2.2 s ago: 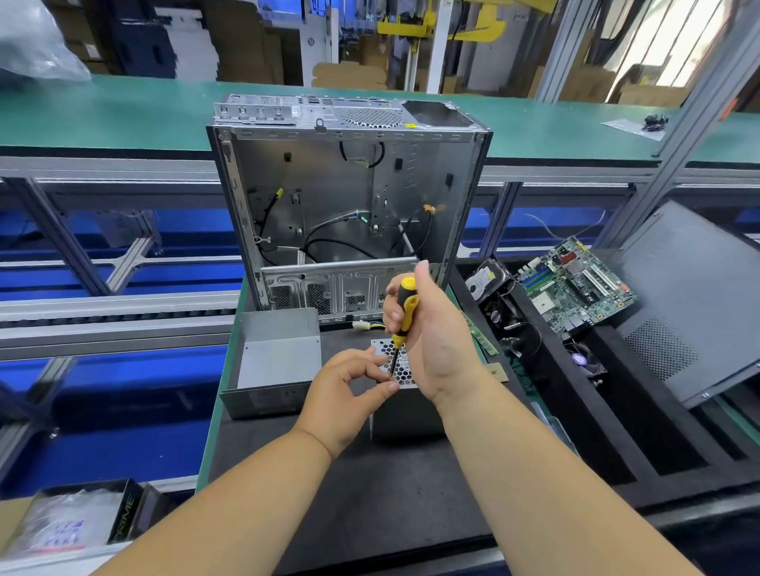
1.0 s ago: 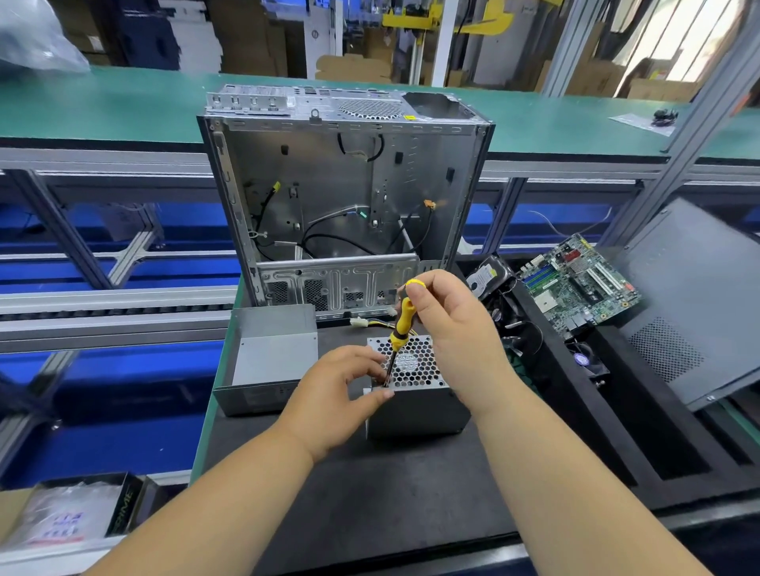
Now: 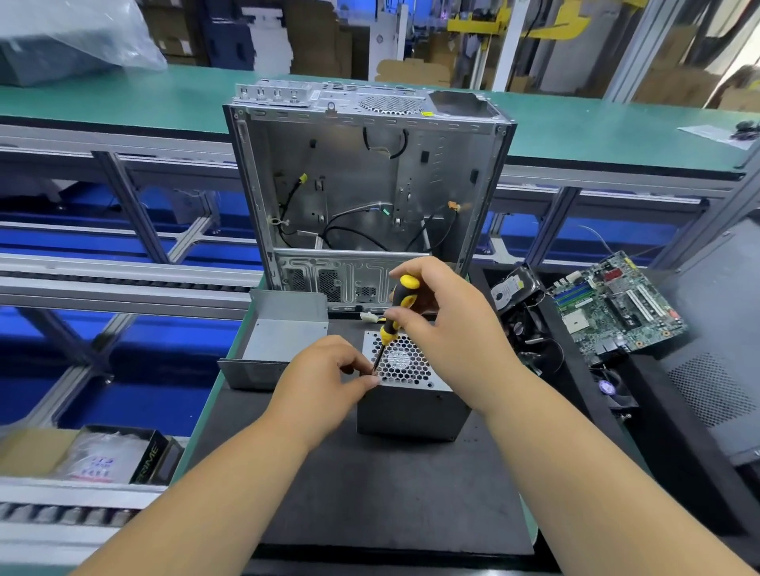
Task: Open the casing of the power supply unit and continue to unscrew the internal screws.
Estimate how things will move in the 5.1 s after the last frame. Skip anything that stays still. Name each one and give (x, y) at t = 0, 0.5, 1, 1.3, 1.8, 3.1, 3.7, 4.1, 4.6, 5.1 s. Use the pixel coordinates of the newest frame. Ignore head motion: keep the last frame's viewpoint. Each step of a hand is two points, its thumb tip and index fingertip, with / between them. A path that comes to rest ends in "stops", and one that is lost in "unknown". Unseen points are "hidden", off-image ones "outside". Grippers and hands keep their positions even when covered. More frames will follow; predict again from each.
yellow and black screwdriver: (394, 319) (396, 320) (398, 308) (377, 302) (364, 294) (362, 286) (378, 284) (423, 291) (526, 331) (675, 387)
left hand: (378, 379)/(371, 377) (377, 380)/(374, 374) (381, 378)/(371, 376) (381, 396)/(377, 371) (377, 377)/(371, 375) (382, 377)/(368, 371) (376, 367)/(375, 362) (366, 294)/(376, 284) (423, 296)/(436, 285) (596, 373)/(606, 376)
right hand: (387, 310)/(391, 280) (387, 312)/(379, 285) (404, 309)/(389, 271) (373, 306)/(376, 271) (389, 302)/(382, 259) (387, 305)/(382, 267) (404, 301)/(397, 268) (446, 317)/(463, 306) (527, 354)/(530, 344) (643, 407)/(653, 406)

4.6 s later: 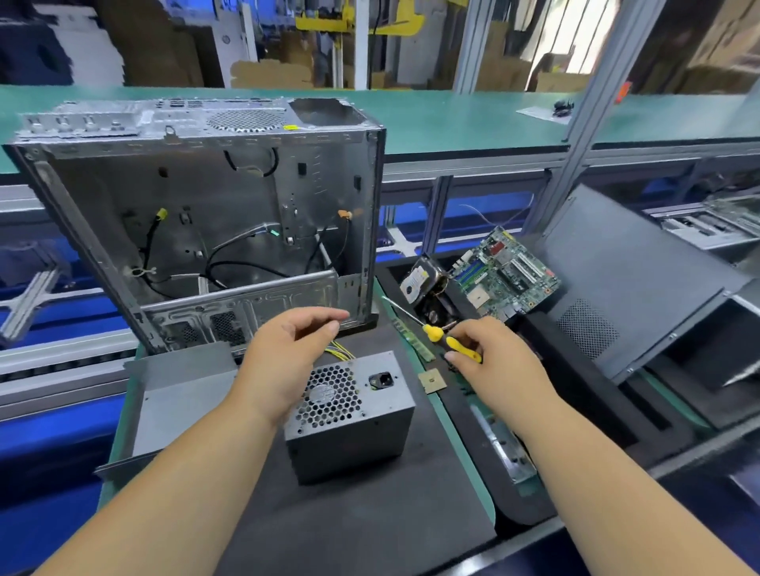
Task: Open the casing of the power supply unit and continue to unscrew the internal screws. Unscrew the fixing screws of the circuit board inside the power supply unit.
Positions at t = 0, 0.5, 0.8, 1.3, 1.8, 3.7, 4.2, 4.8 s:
yellow and black screwdriver: (442, 337) (542, 348) (567, 360) (534, 386) stops
power supply unit: (350, 416) (350, 416) (350, 416) (350, 416) (350, 416) (353, 421) (339, 393) (338, 400)
left hand: (334, 323)/(344, 310) (508, 352)/(516, 353) (521, 399)/(528, 393) (507, 391)/(515, 387) (507, 385)/(517, 380) (340, 384)/(341, 373) (331, 417)/(326, 379) (326, 430)/(318, 401)
right hand: (447, 351)/(447, 341) (547, 363)/(554, 360) (570, 375)/(576, 372) (533, 400)/(544, 395) (527, 399)/(542, 390) (380, 382)/(376, 382) (351, 342)/(338, 333) (355, 359)/(346, 347)

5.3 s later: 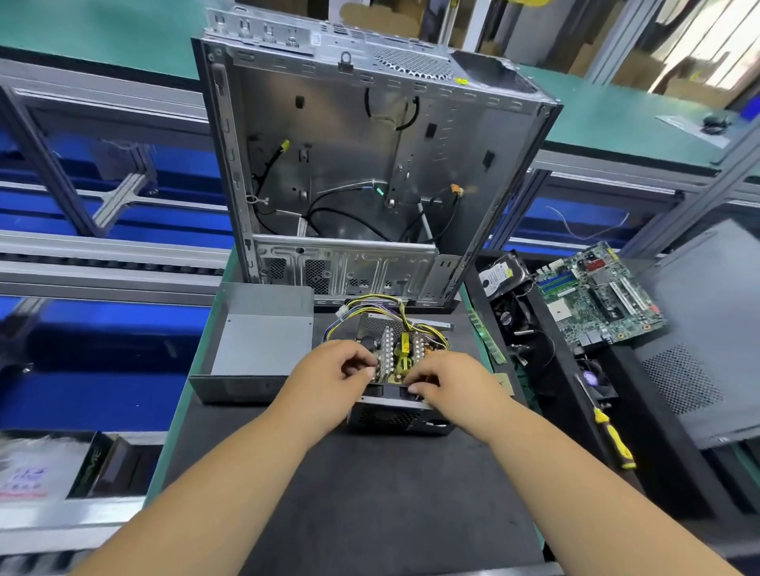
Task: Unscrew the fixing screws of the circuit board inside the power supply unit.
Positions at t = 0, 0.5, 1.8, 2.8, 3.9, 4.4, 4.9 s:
black power supply fan with white label: (386, 391) (400, 371) (437, 321) (416, 327) stops
left hand: (367, 371)/(377, 368) (383, 369)/(385, 346) (437, 351)/(445, 333) (450, 378)/(447, 376) (449, 377)/(447, 375) (433, 351)/(436, 341) (440, 346)/(411, 283)
right hand: (409, 385)/(403, 382) (433, 362)/(424, 359) (449, 409)/(445, 405) (444, 408)/(444, 406) (444, 406)/(447, 405) (465, 382)/(479, 382) (480, 346)/(491, 349)

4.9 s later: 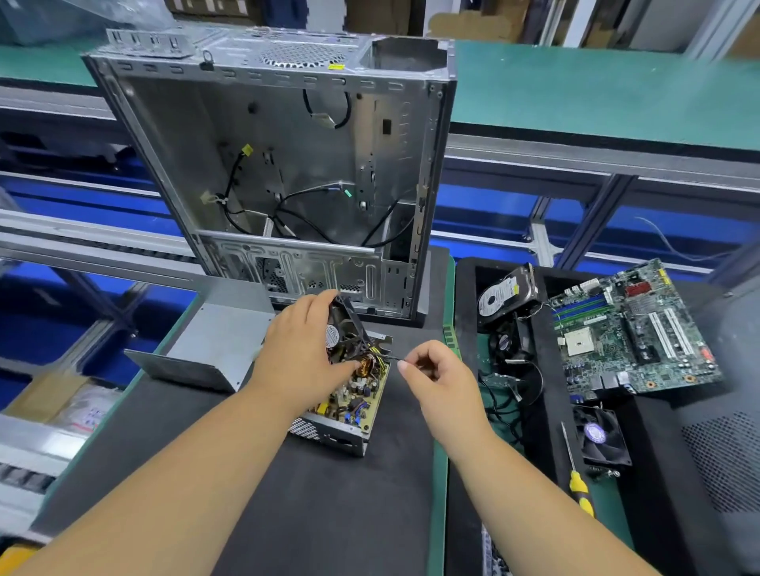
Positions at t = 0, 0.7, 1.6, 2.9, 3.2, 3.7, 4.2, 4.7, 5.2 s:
power supply unit: (344, 398) (344, 398) (344, 398) (352, 396) (352, 405) (353, 428) (358, 430) (358, 438) (358, 438)
black power supply fan with white label: (338, 334) (201, 312) hidden (195, 337) stops
left hand: (359, 359)/(333, 287) (220, 314)/(192, 287) (224, 305)/(219, 287) (319, 343)/(312, 349) (297, 376)/(290, 373) (305, 296)/(311, 297) (278, 300)/(294, 299) (323, 313)/(339, 300) (438, 384)/(461, 377)
right hand: (400, 365)/(406, 370) (256, 300)/(257, 307) (331, 321)/(319, 324) (404, 407)/(400, 393) (403, 380)/(430, 366) (402, 408)/(434, 344) (405, 403)/(431, 341) (461, 380)/(471, 356) (558, 476)/(583, 453)

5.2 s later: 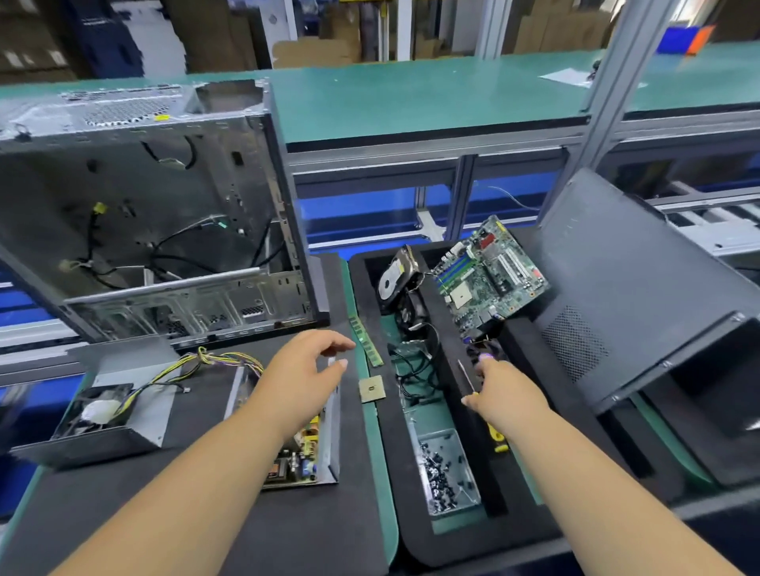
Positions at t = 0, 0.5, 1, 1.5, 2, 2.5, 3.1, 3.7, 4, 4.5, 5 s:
yellow and black screwdriver: (489, 423) (480, 407) (432, 373) (364, 350) (310, 369) (305, 378) (305, 374) (306, 367) (304, 365) (304, 373) (300, 384)
left hand: (340, 359)/(356, 346) (345, 374)/(360, 361) (299, 380)/(312, 363) (270, 381)/(283, 360) (299, 378)/(305, 362) (303, 390)/(307, 372) (303, 389)/(305, 372) (300, 389)/(302, 376) stops
right hand: (461, 399)/(475, 375) (475, 405)/(485, 385) (434, 370)/(447, 360) (366, 348)/(373, 344) (313, 363)/(320, 362) (306, 371)/(316, 366) (306, 372)/(311, 367) (297, 358)/(315, 359) (304, 363)/(306, 360) (299, 357)/(314, 349) (293, 351)/(318, 351)

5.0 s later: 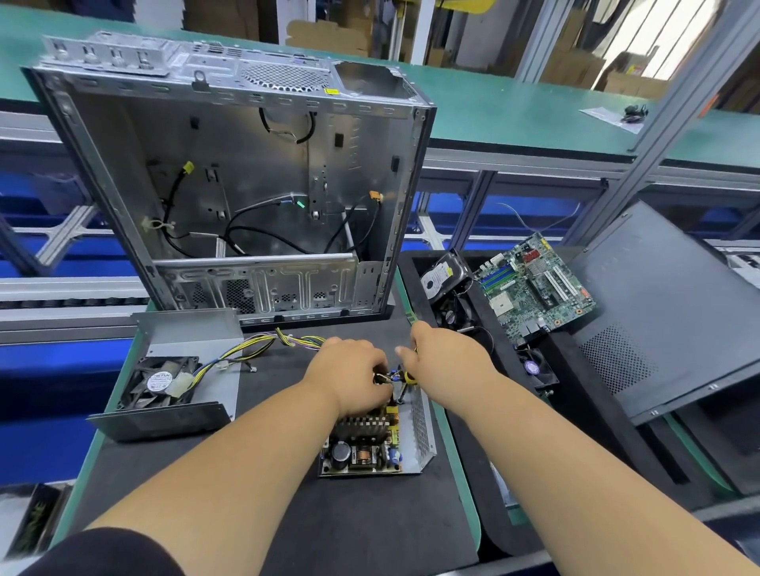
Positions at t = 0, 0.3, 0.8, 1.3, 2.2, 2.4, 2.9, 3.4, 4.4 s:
right hand: (398, 342)/(420, 345) (410, 351)/(417, 348) (395, 346)/(420, 344) (413, 358)/(401, 357) (398, 349)/(421, 351) (407, 358)/(413, 344) (407, 354)/(418, 344) (403, 347)/(420, 343) (404, 355)/(412, 353)

